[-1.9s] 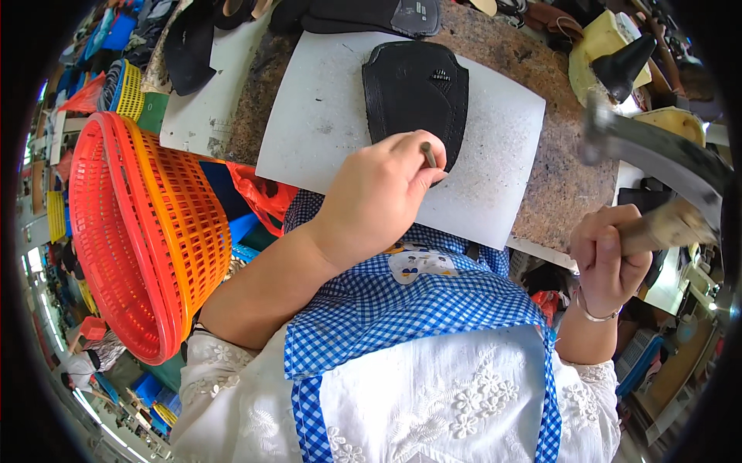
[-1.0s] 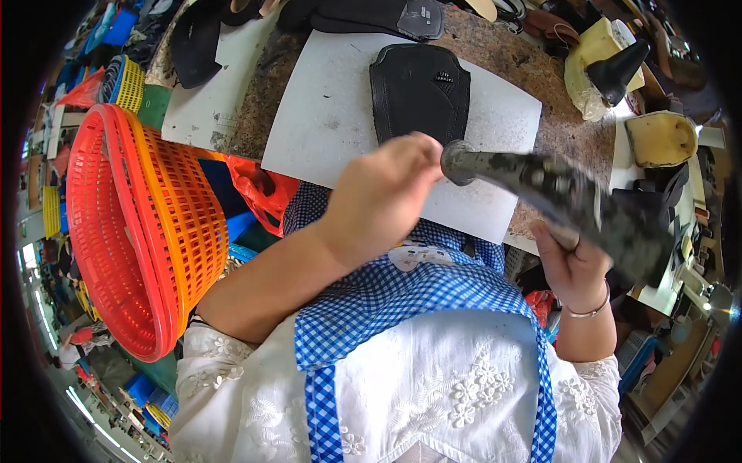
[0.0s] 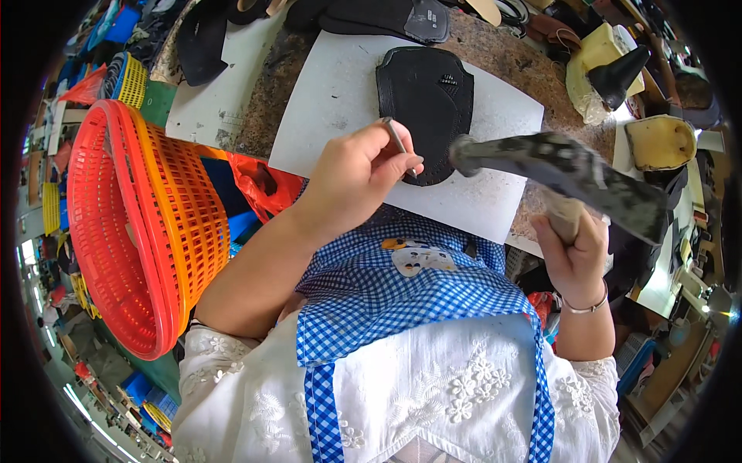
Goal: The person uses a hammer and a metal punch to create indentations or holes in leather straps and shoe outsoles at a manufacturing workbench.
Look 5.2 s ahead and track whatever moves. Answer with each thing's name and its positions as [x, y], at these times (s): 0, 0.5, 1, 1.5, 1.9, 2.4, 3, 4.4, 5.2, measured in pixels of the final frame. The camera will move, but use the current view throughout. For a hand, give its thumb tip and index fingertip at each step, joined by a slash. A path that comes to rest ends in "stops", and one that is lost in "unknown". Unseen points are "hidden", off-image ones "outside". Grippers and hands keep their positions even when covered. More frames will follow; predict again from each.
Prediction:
cobbler's hammer with wooden handle: [565, 183] [572, 198] [612, 179] [608, 190] [591, 195] [543, 215] [620, 168] [671, 176] [625, 157]
thin metal punch: [400, 146] [436, 177] [431, 178] [439, 202] [400, 138] [442, 129] [442, 130] [457, 140] [434, 137]
black leather shoe piece with ornament: [425, 112] [425, 112] [420, 108] [407, 133] [402, 125] stops
left hand: [416, 162]/[416, 159] [428, 181]/[426, 171] [406, 171]/[404, 163] [412, 193]/[419, 184] [404, 159]/[405, 152] [457, 143]/[457, 131] [452, 140]/[456, 134] [464, 155]/[464, 144] [443, 150]/[444, 142]
right hand: [539, 217]/[545, 218] [542, 223]/[543, 226] [568, 220]/[562, 228] [570, 230]/[567, 239] [553, 232]/[554, 239] [528, 241]/[532, 229] [577, 201]/[579, 199] [594, 208]/[593, 210] [577, 200]/[578, 204]

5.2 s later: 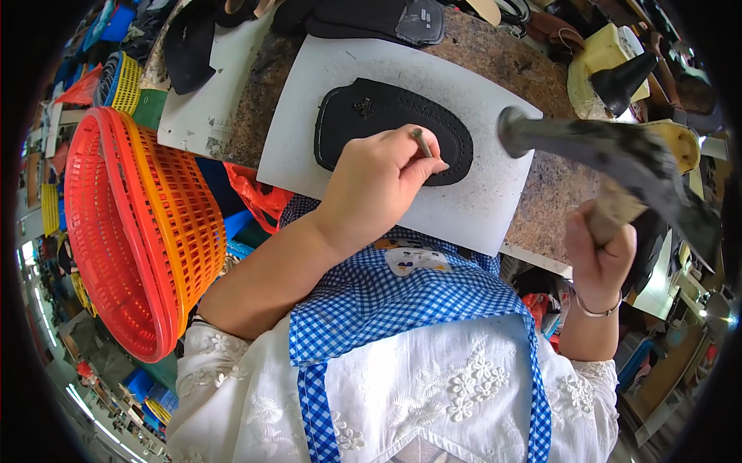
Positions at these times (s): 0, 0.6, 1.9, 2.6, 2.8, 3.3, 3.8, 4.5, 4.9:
cobbler's hammer with wooden handle: [626, 174] [607, 195] [623, 179] [700, 179] [549, 188] [532, 181] [523, 166] [534, 104] [491, 138]
thin metal punch: [424, 148] [452, 163] [421, 160] [397, 159] [391, 157] [377, 151] [363, 146] stops
left hand: [434, 162]/[435, 154] [438, 173]/[432, 161] [411, 166]/[412, 157] [402, 169]/[408, 163] [401, 161]/[395, 158] [399, 163]/[390, 153] [381, 159]/[384, 142] [374, 155]/[368, 147] [379, 157]/[376, 154]
right hand: [573, 216]/[574, 220] [564, 211]/[565, 210] [552, 212]/[556, 200] [599, 213]/[597, 215] [539, 213]/[541, 197] [526, 209]/[529, 196] [518, 200]/[531, 202] [513, 184]/[528, 189] [501, 187]/[521, 195]

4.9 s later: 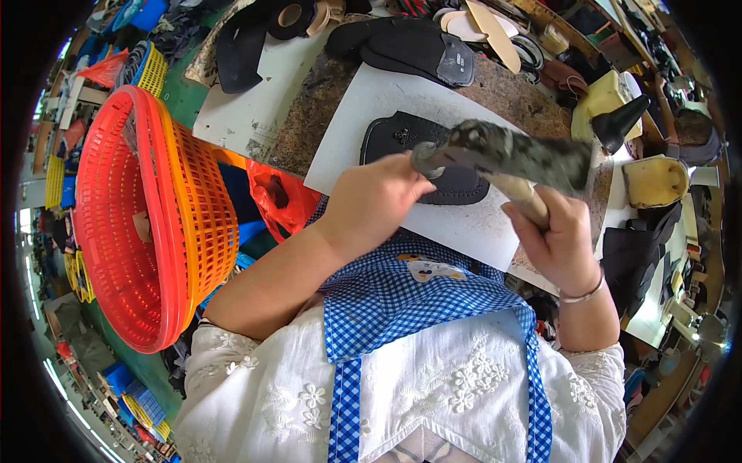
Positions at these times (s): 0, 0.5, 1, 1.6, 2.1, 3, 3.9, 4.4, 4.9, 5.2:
cobbler's hammer with wooden handle: [510, 168] [615, 124] [579, 123] [578, 107] [559, 106] [522, 117] [597, 202] [541, 228] [540, 227] [661, 222]
thin metal punch: [402, 167] [404, 170] [394, 169] [385, 169] [380, 169] [360, 169] [448, 175] [463, 168] [467, 169] [497, 173]
left hand: [417, 177]/[415, 174] [413, 183]/[409, 177] [402, 181]/[399, 178] [394, 176]/[393, 173] [390, 176]/[387, 171] [369, 171]/[366, 167] [458, 185]/[460, 178] [473, 176]/[474, 169] [474, 178]/[473, 171] [491, 180]/[489, 173]
right hand: [516, 207]/[531, 214] [534, 198]/[542, 202] [527, 195]/[535, 193] [526, 188]/[534, 191] [510, 187]/[517, 178] [498, 189]/[507, 182] [558, 243]/[559, 252] [531, 256]/[536, 243] [534, 255]/[538, 244] [593, 238]/[590, 242]

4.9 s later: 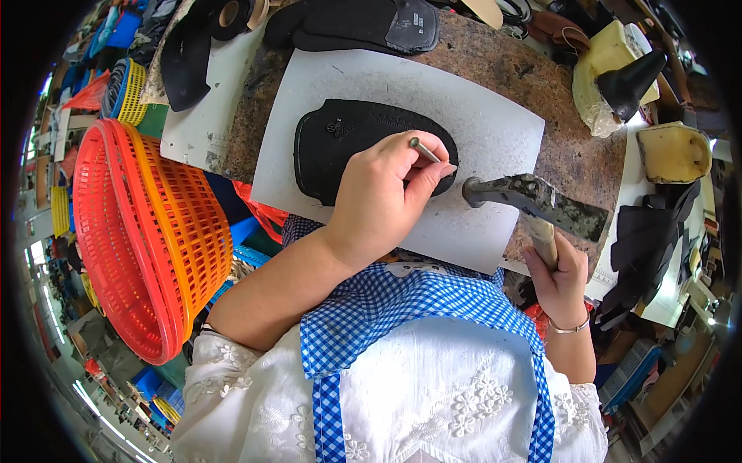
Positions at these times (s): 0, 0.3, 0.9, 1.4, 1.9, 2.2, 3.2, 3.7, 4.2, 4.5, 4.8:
cobbler's hammer with wooden handle: [538, 215] [691, 226] [661, 206] [636, 177] [623, 192] [700, 225] [672, 209] [660, 197] [612, 166] [556, 180] [654, 174]
thin metal punch: [431, 156] [470, 158] [441, 163] [425, 163] [420, 162] [438, 171] [420, 178] [398, 174] [394, 177] [380, 174] [394, 177]
left hand: [442, 166]/[441, 157] [464, 168]/[459, 160] [448, 175]/[448, 162] [436, 175]/[436, 167] [433, 172]/[432, 169] [438, 185]/[443, 174] [423, 191]/[421, 184] [409, 184]/[407, 178] [403, 186]/[403, 179] [393, 182]/[392, 172] [397, 189]/[399, 183]
right hand: [532, 250]/[536, 237] [603, 240]/[599, 245] [585, 238]/[589, 239] [582, 227]/[582, 232] [567, 237]/[576, 228] [599, 248]/[597, 244] [575, 241]/[578, 235] [582, 236]/[583, 234] [549, 229]/[557, 216] [531, 230]/[535, 209] [547, 236]/[554, 227]

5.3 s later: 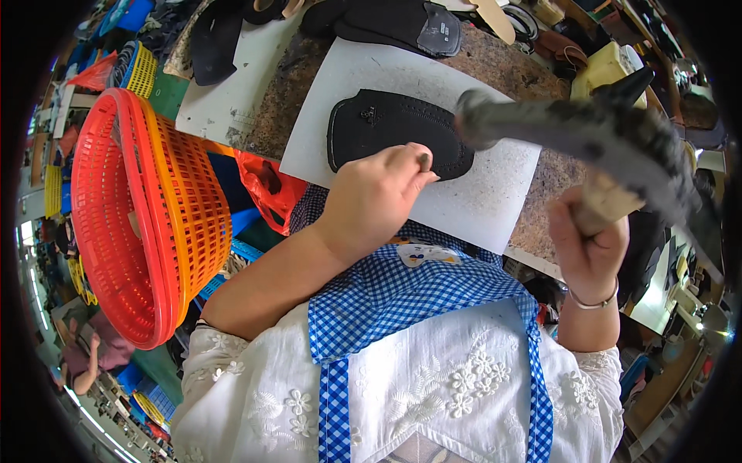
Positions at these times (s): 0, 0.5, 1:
cobbler's hammer with wooden handle: [611, 164] [524, 193] [524, 168]
thin metal punch: [423, 162] [408, 158] [393, 153]
left hand: [424, 174]/[422, 168] [415, 169]/[410, 166] [402, 166]/[402, 157]
right hand: [541, 209]/[544, 194] [522, 206]/[532, 204] [519, 201]/[522, 192]

